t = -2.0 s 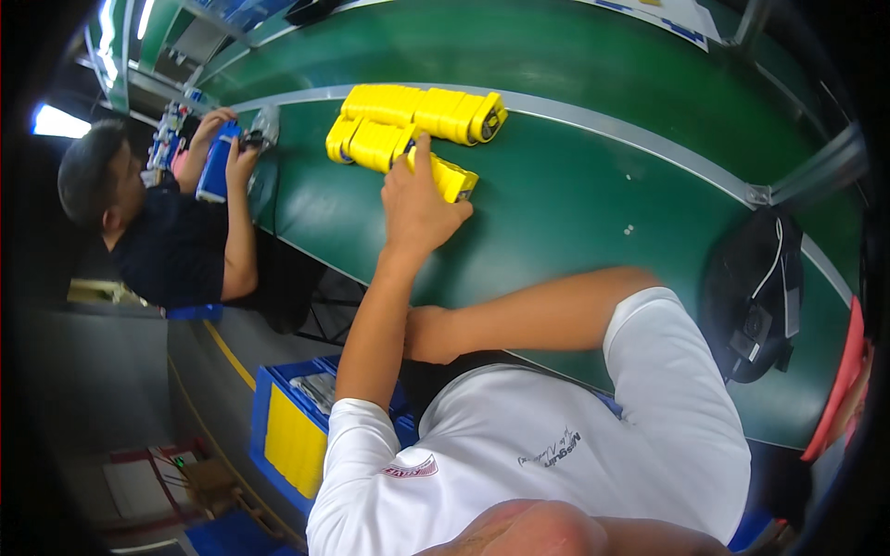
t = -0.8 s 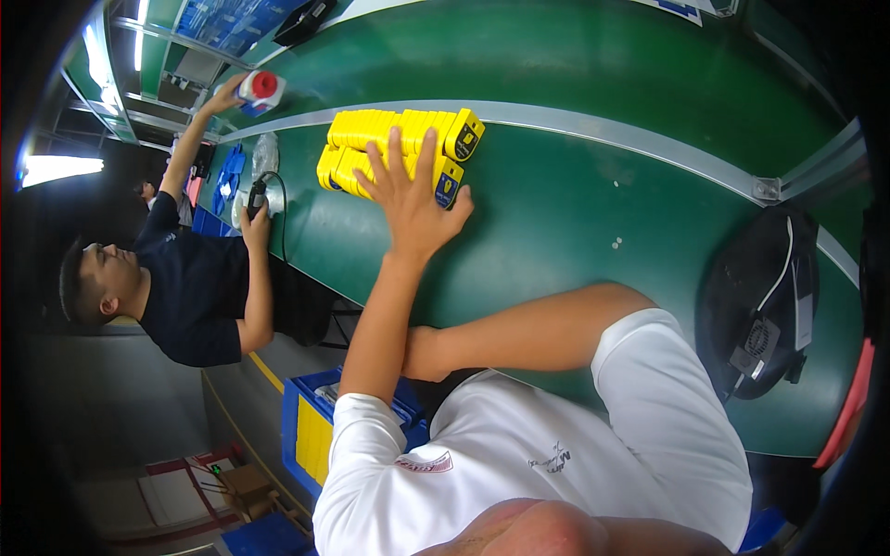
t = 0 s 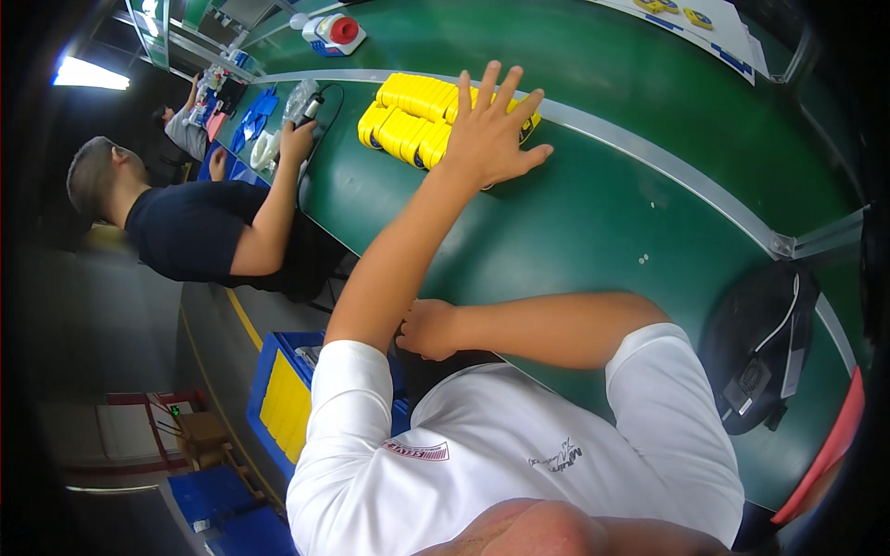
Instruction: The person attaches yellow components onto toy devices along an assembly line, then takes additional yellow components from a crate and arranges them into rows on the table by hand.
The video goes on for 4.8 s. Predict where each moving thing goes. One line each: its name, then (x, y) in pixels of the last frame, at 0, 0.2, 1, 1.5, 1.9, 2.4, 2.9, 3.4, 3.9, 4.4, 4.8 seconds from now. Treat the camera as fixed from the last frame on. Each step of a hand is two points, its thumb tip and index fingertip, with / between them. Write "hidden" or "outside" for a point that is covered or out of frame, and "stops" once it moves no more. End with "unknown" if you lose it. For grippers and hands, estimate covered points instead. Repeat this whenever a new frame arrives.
short stack of yellow components: hidden hidden hidden hidden (313, 405) (313, 405) (317, 401) (321, 401) (261, 390) (362, 272) (358, 199)
left hand: (548, 148)/(541, 93) (540, 151)/(532, 100) (331, 380)/(323, 375) (338, 395)/(317, 394) (337, 377)/(320, 369) (356, 397)/(332, 375) (358, 399)/(338, 378) (358, 401)/(339, 382) (311, 390)/(278, 373) (424, 294)/(362, 228) (389, 215)/(352, 180)
right hand: (430, 355)/(416, 338) (427, 359)/(416, 343) (451, 352)/(424, 335) (423, 322)/(400, 303) (415, 309)/(395, 294) (429, 316)/(408, 301) (444, 309)/(420, 290) (457, 309)/(437, 289) (409, 344)/(392, 315) (402, 257)/(406, 224) (404, 246)/(433, 189)

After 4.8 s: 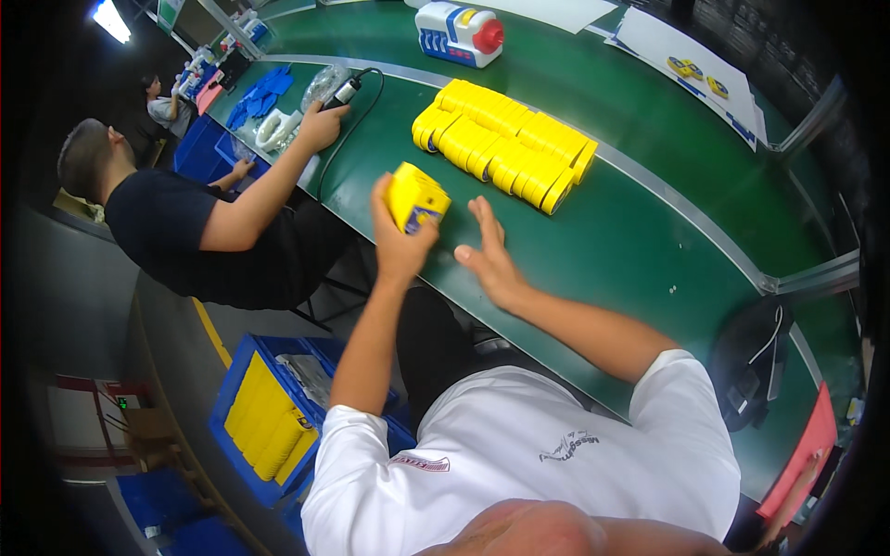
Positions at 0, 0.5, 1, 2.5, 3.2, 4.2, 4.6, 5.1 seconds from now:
short stack of yellow components: (416, 199) (412, 156) stops
stack of yellow components: hidden hidden hidden (302, 421) (303, 426) (437, 231) (465, 203) (461, 188)
left hand: (434, 221)/(395, 178) (422, 181)/(381, 130) (378, 208)/(330, 173) (314, 404)/(286, 417) (315, 416)/(286, 423) (455, 268)/(432, 207) (483, 230)/(442, 164) (477, 215)/(427, 152)
right hand: (452, 257)/(481, 202) (438, 302)/(436, 235) (452, 298)/(449, 235) (477, 275)/(454, 233) (483, 280)/(461, 234) (441, 386)/(414, 391) (431, 378)/(400, 378) (432, 372)/(393, 371)

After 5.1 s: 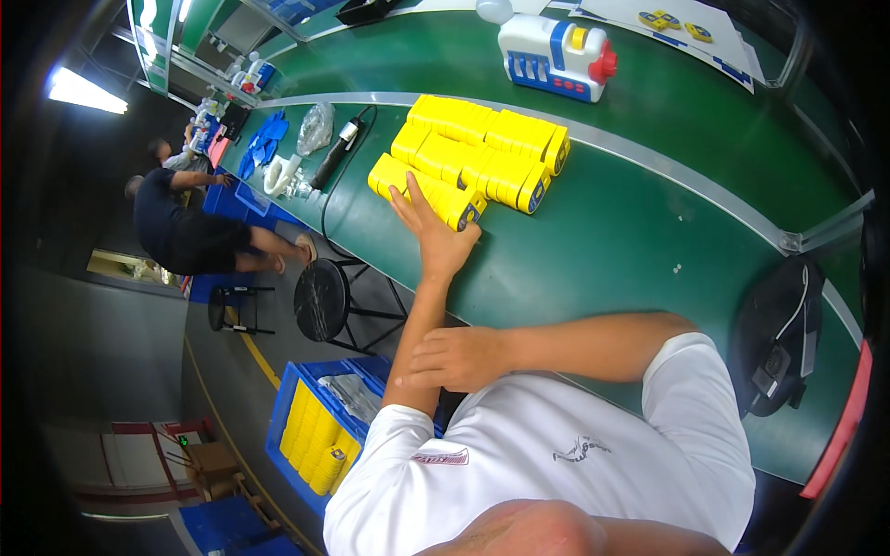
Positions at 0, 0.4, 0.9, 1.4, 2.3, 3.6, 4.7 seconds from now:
stack of yellow components: hidden hidden (326, 466) (341, 461) (336, 470) (499, 255) (503, 225)
left hand: (470, 223)/(407, 175) (406, 286)/(357, 249) (348, 454)/(334, 455) (354, 447)/(326, 460) (348, 454)/(323, 463) (532, 283)/(475, 232) (544, 257)/(488, 202)
right hand: (442, 380)/(400, 383) (459, 372)/(423, 367) (472, 334)/(446, 335) (492, 323)/(466, 324) (476, 326)/(450, 315) (537, 279)/(540, 228) (546, 260)/(558, 200)

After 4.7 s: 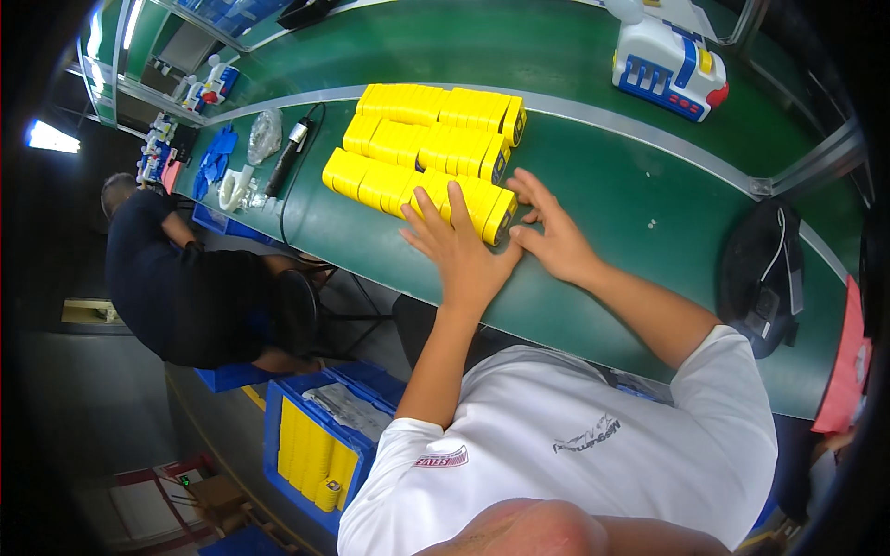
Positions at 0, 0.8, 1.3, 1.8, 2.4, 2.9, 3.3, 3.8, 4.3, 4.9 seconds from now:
white and blue toy train: (667, 69) (667, 69) (667, 69) (667, 69) (667, 69) (725, 112) (693, 110) (708, 125) stops
stack of yellow components: (467, 206) (450, 201) stops
single yellow component: hidden (356, 369) (341, 478) hidden hidden hidden hidden hidden hidden hidden
pair of yellow components: hidden hidden hidden hidden (485, 209) (485, 209) (481, 206) (505, 248) (504, 245) (513, 247)
pair of yellow components: hidden hidden hidden hidden hidden hidden (499, 162) (502, 168) (519, 193) (540, 226)
left hand: (514, 233)/(449, 184) (369, 376)/(345, 374) (346, 474)/(343, 483) (336, 477)/(344, 475) (328, 358)/(317, 351) (456, 260)/(448, 244) (487, 228)/(484, 207) (509, 265)/(501, 234) (519, 259)/(495, 229) (534, 263)/(499, 223)
right hand: (516, 236)/(521, 174) (543, 236)/(526, 211) (570, 199)/(556, 173) (576, 207)/(567, 186) (707, 162)/(710, 117) (705, 103)/(716, 66) (688, 127)/(704, 74) (529, 172)/(511, 161) (542, 184)/(527, 163) (567, 247)/(546, 232)

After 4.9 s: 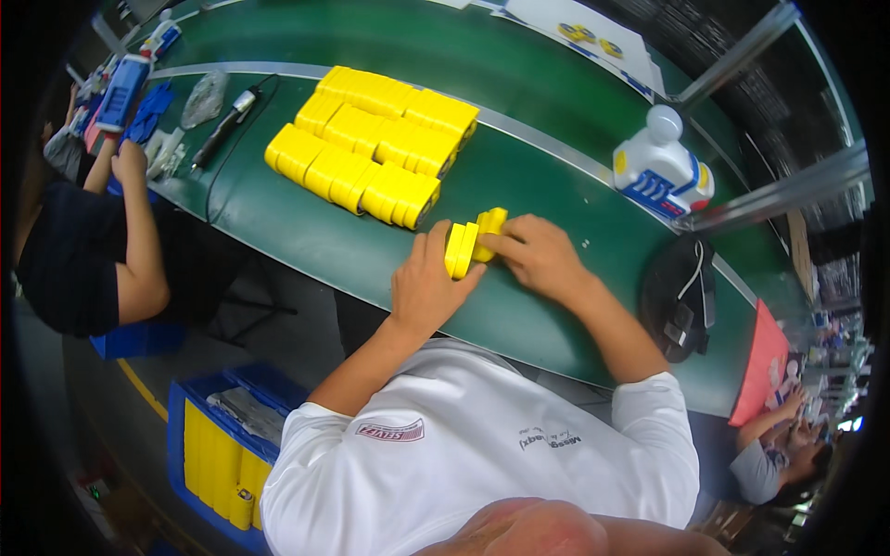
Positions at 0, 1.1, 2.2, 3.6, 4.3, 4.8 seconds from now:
white and blue toy train: (662, 172) (651, 174) (632, 180) (649, 124) (666, 133) (666, 133)
pair of yellow components: (459, 250) (593, 243) (607, 231) (633, 127) (649, 131) (649, 131)
pair of yellow components: (488, 234) (600, 264) (624, 219) (647, 134) (661, 141) (661, 141)
left hand: (475, 268)/(445, 225) (629, 171)/(615, 123) (609, 208)/(588, 152) (600, 203)/(587, 210) (601, 223)/(581, 222) (575, 194)/(559, 198)
right hand: (508, 256)/(492, 239) (587, 272)/(615, 244) (607, 246)/(650, 210) (608, 126)/(657, 133) (593, 183)/(615, 169) (562, 161)/(580, 141)

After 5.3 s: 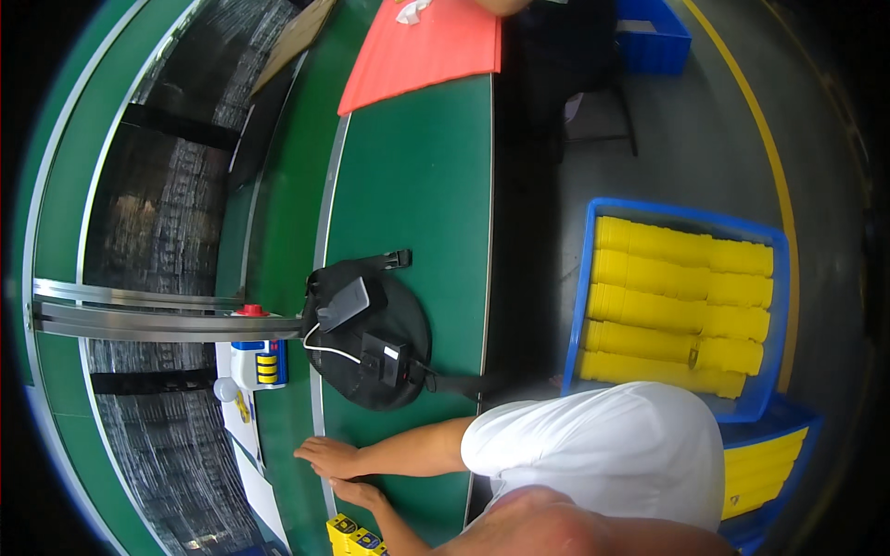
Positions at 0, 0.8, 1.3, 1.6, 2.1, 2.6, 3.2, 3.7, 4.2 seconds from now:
left hand: (329, 480)/(333, 466) (346, 486)/(346, 472) (380, 461)/(391, 463) (441, 464)/(441, 460) (442, 465)/(442, 464) (448, 451)/(435, 438) stops
right hand: (312, 467)/(296, 454) (320, 500)/(321, 496) (307, 461)/(318, 477) (354, 501)/(360, 497) (369, 506)/(372, 500) stops

